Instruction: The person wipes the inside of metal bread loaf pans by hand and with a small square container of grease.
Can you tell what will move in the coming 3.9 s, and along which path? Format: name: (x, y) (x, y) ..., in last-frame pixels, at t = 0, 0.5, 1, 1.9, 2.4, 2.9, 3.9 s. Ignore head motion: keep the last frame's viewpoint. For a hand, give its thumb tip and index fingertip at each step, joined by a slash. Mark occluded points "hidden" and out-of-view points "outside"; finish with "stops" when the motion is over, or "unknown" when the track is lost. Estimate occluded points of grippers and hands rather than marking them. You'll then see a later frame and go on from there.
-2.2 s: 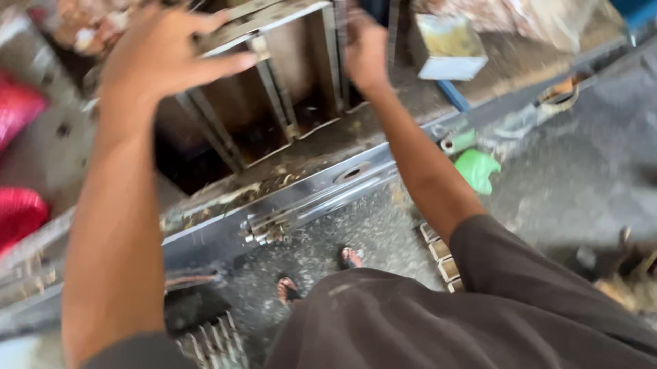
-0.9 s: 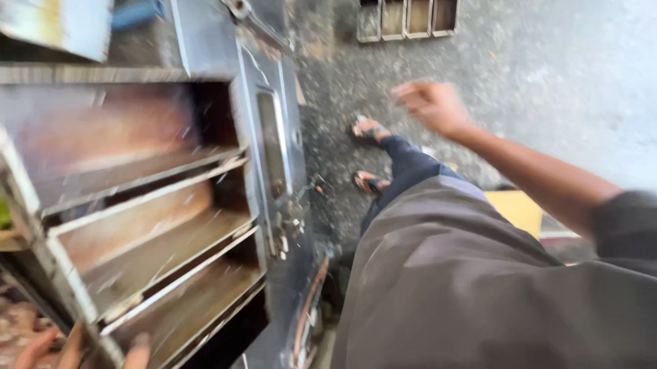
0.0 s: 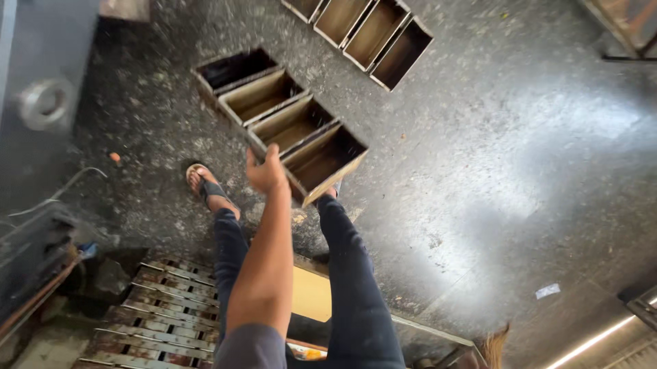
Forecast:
four-compartment metal loaf pan: (279, 121) (293, 87) stops
left hand: (274, 147)/(251, 147) (287, 158)/(258, 146) outside outside outside outside unknown
right hand: (454, 326)/(442, 335) (451, 316)/(440, 321) (294, 338)/(300, 327) outside outside outside unknown

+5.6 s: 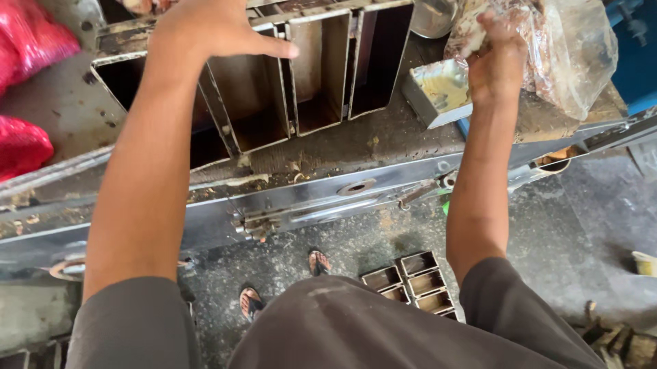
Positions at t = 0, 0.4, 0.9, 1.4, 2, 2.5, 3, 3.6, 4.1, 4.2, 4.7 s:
four-compartment metal loaf pan: (267, 82) (257, 72) (252, 73) (248, 67) (290, 78) (340, 69) (338, 68) (287, 98) stops
small whitish greasing wad: (473, 39) (409, 138) (377, 136) (394, 140) (375, 147) (357, 151) (338, 157) (198, 253) (110, 314) (139, 301) hidden
left hand: (288, 57)/outside (268, 47)/outside (264, 54)/outside (253, 49)/outside (289, 97)/(284, 10) (301, 106)/(293, 8) (293, 79)/(309, 12) outside outside outside (148, 178)/(129, 159)
right hand: (486, 19)/(481, 19) (423, 110)/(414, 133) (384, 110)/(381, 130) (404, 115)/(398, 135) (386, 118)/(382, 139) (365, 120)/(363, 143) (345, 124)/(347, 149) (171, 232)/(196, 243) (79, 310)/(88, 311) (109, 299)/(117, 298) (319, 184)/(326, 201)

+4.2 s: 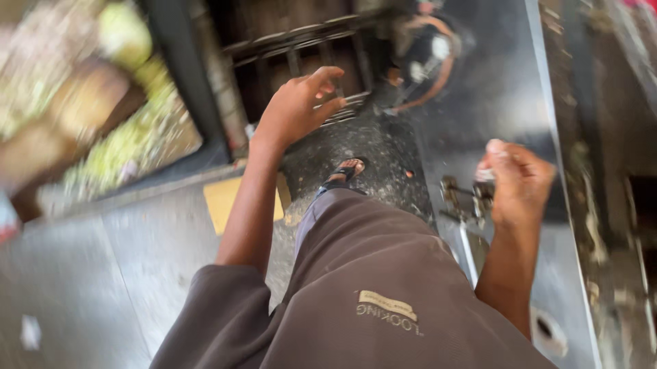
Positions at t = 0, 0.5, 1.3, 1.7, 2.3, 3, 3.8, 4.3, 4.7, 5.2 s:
four-compartment metal loaf pan: (644, 246) (644, 246) outside outside outside outside hidden hidden outside outside
small whitish greasing wad: (486, 172) hidden hidden outside hidden hidden hidden hidden hidden hidden
left hand: (342, 106)/(336, 75) outside outside outside outside outside unknown
right hand: (493, 147)/(487, 151) (597, 332)/(569, 335) outside outside outside outside outside outside outside (642, 165)/(652, 174)

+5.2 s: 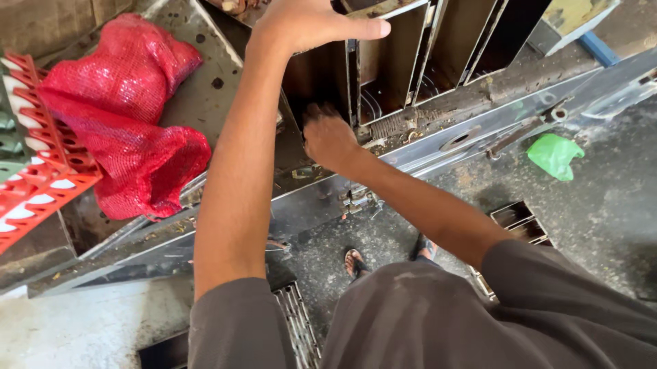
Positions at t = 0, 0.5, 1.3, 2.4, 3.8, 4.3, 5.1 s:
four-compartment metal loaf pan: (411, 51) (422, 41) (413, 27) (433, 8) (396, 23) (403, 29) (422, 32)
small whitish greasing wad: hidden (297, 68) (372, 12) (471, 2) hidden hidden hidden
left hand: (378, 36)/(341, 13) (374, 27)/outside outside (415, 2)/outside outside outside (483, 53)/outside
right hand: (307, 143)/(313, 134) (309, 100)/(302, 72) (370, 28)/(372, 8) (484, 31)/outside (524, 5)/(520, 7) (565, 7)/(567, 17) outside

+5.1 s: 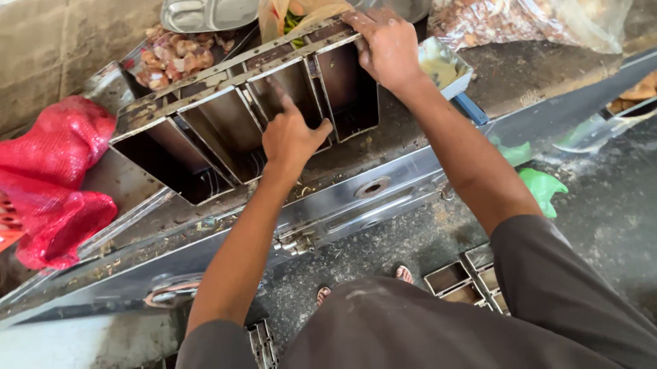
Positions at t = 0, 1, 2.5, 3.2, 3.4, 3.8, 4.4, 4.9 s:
four-compartment metal loaf pan: (257, 113) (258, 116) (256, 116) (252, 117) (259, 120) (263, 115) (139, 80) (281, 126)
left hand: (329, 123)/(266, 81) (343, 140)/(296, 106) (396, 94)/(367, 97) (277, 138)/(231, 93) (229, 126)/(218, 81) (217, 115)/(210, 94) (177, 117)/(174, 99) (267, 154)/(277, 92)
right hand: (364, 38)/(347, 14) (370, 45)/(353, 20) (368, 43)/(352, 19) (371, 48)/(353, 21) (361, 48)/(350, 20) (445, 149)/(441, 153) (464, 197)/(461, 202) (462, 183)/(458, 186)

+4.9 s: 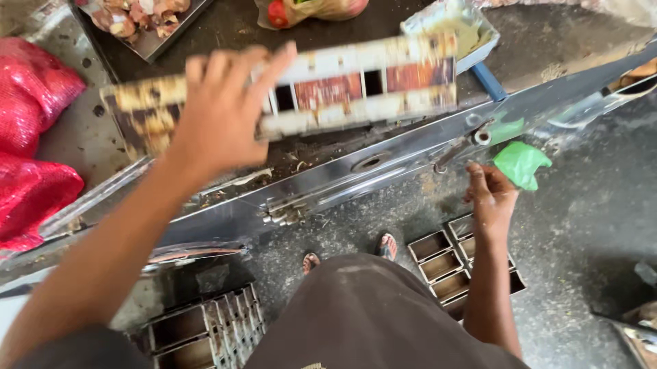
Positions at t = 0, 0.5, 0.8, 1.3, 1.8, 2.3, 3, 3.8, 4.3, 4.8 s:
four-compartment metal loaf pan: (282, 97) (280, 72) (269, 71) (275, 66) (270, 61) (266, 62) (262, 57) (269, 57) (273, 57) (261, 61)
left hand: (263, 130)/(281, 56) (249, 49)/outside (250, 42)/outside (248, 36)/(227, 14) (246, 23)/outside (250, 32)/outside (246, 17)/outside (257, 19)/outside (235, 3)/outside (212, 21)/outside
right hand: (473, 167)/(468, 168) (443, 109)/(437, 102) (453, 5)/(454, 2) (444, 28)/(444, 27) (398, 9)/(391, 4) (416, 54)/(419, 57) (339, 71)/(339, 64) (281, 106)/(278, 96) (275, 72)/(276, 67) (208, 111)/(215, 108)

